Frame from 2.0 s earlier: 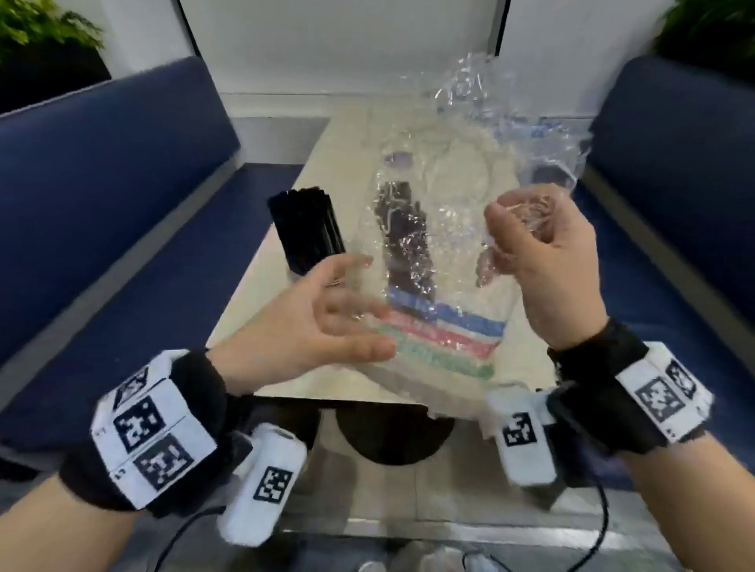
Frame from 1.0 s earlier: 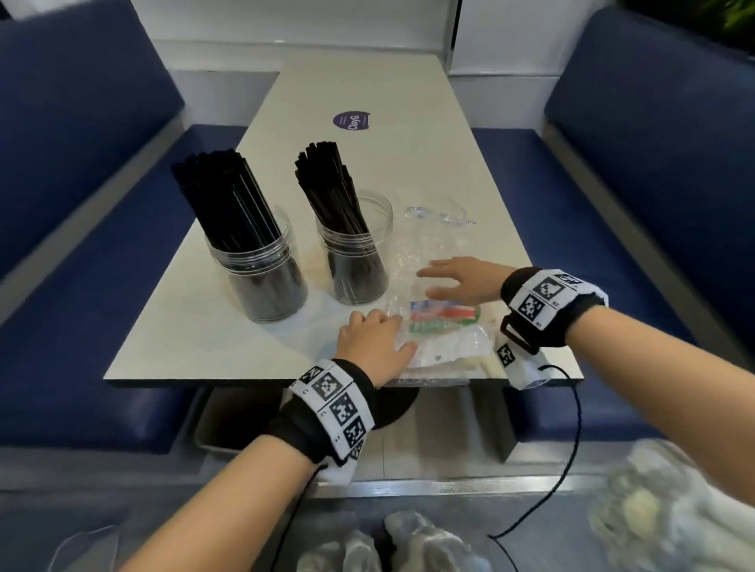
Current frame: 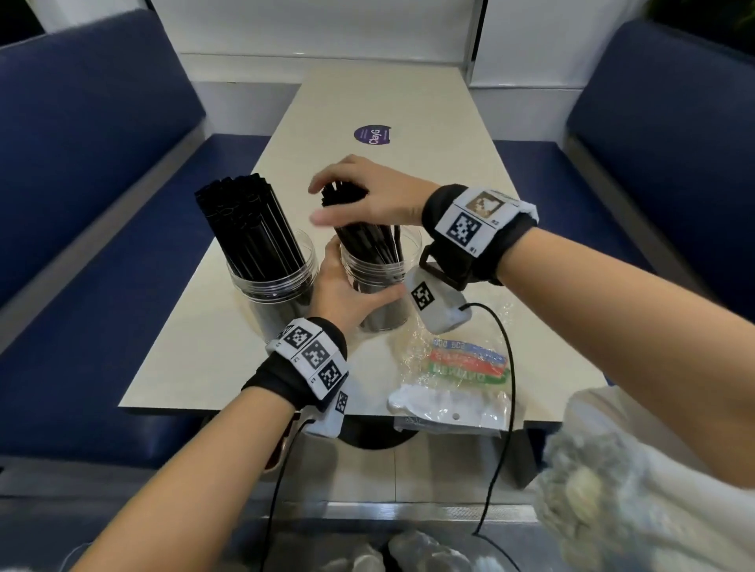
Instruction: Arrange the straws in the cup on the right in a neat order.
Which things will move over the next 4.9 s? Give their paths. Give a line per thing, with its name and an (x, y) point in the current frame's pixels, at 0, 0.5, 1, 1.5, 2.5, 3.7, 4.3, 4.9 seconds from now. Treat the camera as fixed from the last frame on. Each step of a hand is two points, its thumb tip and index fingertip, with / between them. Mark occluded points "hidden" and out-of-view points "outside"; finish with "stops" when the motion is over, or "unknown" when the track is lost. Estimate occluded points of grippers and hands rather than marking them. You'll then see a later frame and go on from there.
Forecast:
thin bundle of black straws: (368, 242) (371, 250) (371, 270) (383, 268) (389, 267) (385, 270) (388, 265) (389, 265)
left hand: (409, 286)/(351, 235) (396, 290)/(344, 238) (408, 309)/(363, 251) (401, 308)/(351, 234) stops
right hand: (313, 220)/(310, 194) (338, 207)/(335, 197) (310, 204)/(320, 228) (338, 202)/(359, 194) (374, 199)/(384, 207) (387, 203)/(408, 204) (396, 201)/(397, 211) (391, 197)/(399, 184)

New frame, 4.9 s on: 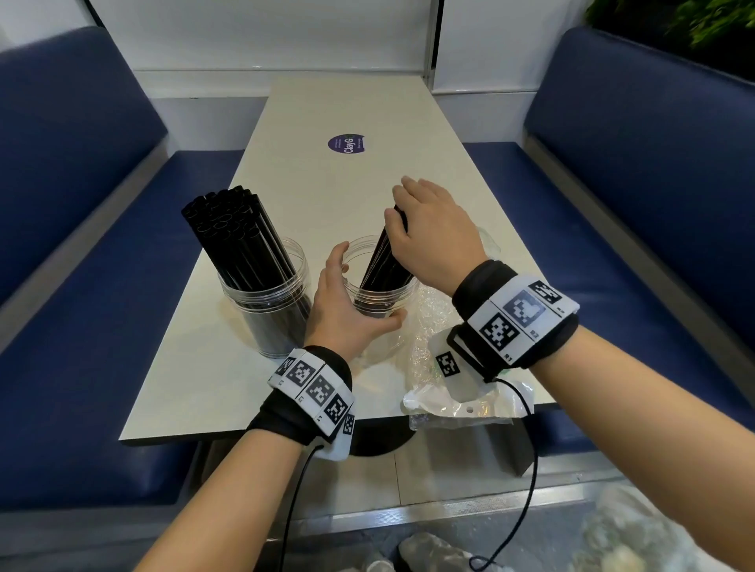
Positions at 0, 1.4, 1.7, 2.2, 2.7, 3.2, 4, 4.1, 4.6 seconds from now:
right hand: (389, 203)/(392, 191) (398, 193)/(395, 203) (400, 195)/(399, 186) (383, 216)/(392, 215) (385, 187)/(384, 178) (361, 198)/(359, 200) (397, 209)/(387, 201) (393, 210)/(384, 199) (393, 195)/(391, 218)

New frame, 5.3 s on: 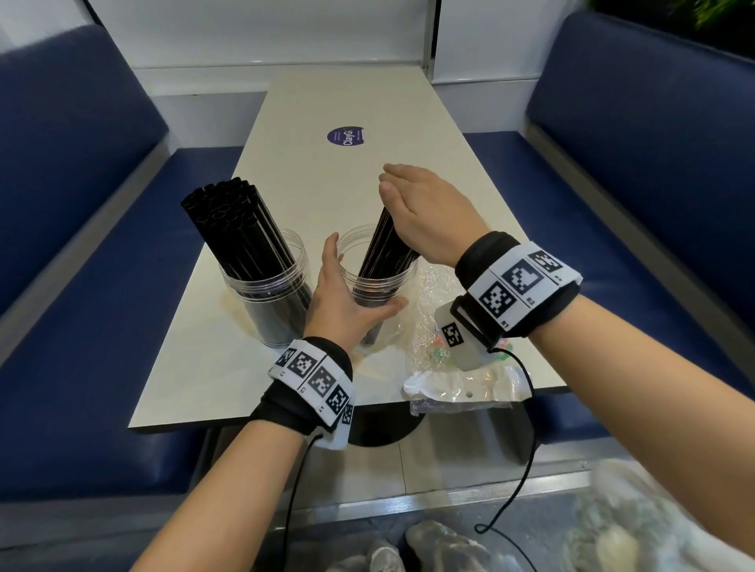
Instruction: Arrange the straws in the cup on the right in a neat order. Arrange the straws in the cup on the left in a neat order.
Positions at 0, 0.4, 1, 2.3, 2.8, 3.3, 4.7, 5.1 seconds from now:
thin bundle of black straws: (386, 254) (382, 251) (359, 233) stops
thick bundle of black straws: (250, 252) (250, 252) (250, 252) (240, 272) (243, 258) (250, 266) (257, 263) (255, 269)
transparent plastic cup: (271, 295) (271, 295) (271, 295) (257, 313) (238, 315) (249, 315) stops
left hand: (406, 297)/(333, 229) (407, 294)/(331, 241) (330, 301)/(297, 311) (288, 300)/(233, 255) (272, 309)/(208, 248) (284, 314)/(214, 248) (287, 315)/(220, 248) (280, 318)/(220, 247)
right hand: (386, 179)/(384, 187) (392, 183)/(392, 192) (381, 117)/(381, 139) (186, 252)/(181, 205) (197, 193)/(205, 181) (210, 224)/(230, 199) (221, 205)/(237, 207) (203, 254)/(252, 199)

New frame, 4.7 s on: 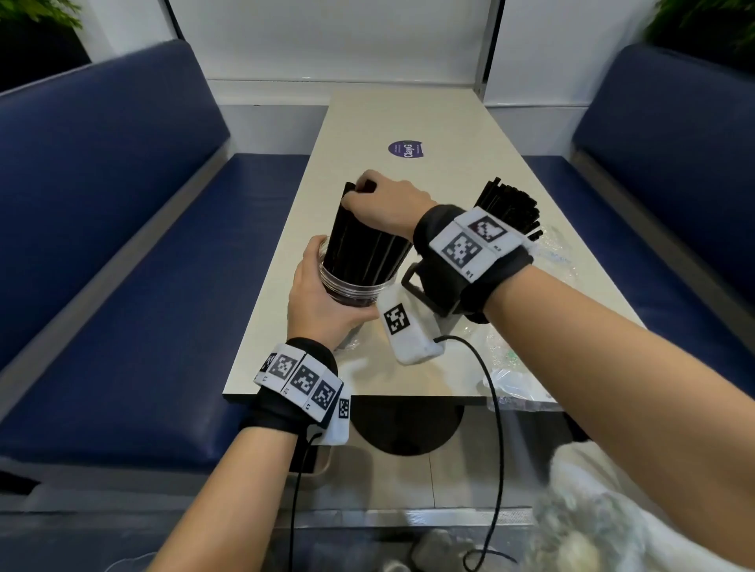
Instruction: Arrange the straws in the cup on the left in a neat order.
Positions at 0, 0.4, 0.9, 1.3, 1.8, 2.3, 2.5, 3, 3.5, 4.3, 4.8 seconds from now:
transparent plastic cup: (354, 295) (353, 293) (350, 290) (354, 294) (360, 294) (362, 295) (363, 295) (364, 290) (371, 284) stops
left hand: (384, 301)/(328, 235) (376, 303)/(329, 234) (377, 297)/(327, 232) (380, 301)/(329, 227) (387, 297)/(337, 235) (385, 299)/(334, 227) (384, 299)/(337, 226) (391, 297)/(335, 234) (395, 287)/(339, 239) stops
right hand: (346, 194)/(351, 198) (328, 235)/(363, 192) (346, 233)/(368, 215) (359, 224)/(372, 223) (318, 205)/(357, 175) (342, 207)/(348, 174) (355, 199)/(354, 195) (372, 193)/(364, 204) (352, 192)/(343, 184) (351, 191)/(344, 181) (355, 193)/(348, 189)

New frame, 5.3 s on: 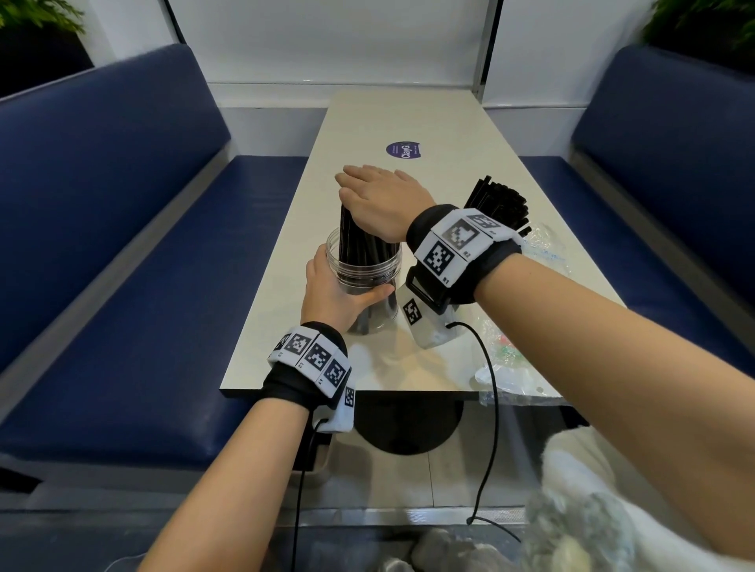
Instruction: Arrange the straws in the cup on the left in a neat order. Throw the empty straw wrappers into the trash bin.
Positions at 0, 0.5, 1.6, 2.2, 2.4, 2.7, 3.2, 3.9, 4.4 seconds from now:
clear plastic straw wrapper: (510, 349) (510, 349) (510, 349) (551, 298) (555, 298) (557, 307) (599, 323) (601, 305) hidden
left hand: (386, 285)/(330, 240) (389, 283)/(330, 240) (385, 268)/(345, 231) (542, 339)/(520, 304) (542, 348)/(523, 327) (557, 354)/(521, 316) (610, 379)/(565, 296) (641, 368)/(589, 272) unknown
right hand: (351, 188)/(345, 188) (359, 192)/(350, 179) (516, 152)/(497, 152) (545, 308)/(590, 299) (540, 315)/(567, 311) (546, 327)/(542, 315) (587, 337)/(579, 338) (568, 310)/(597, 299) unknown

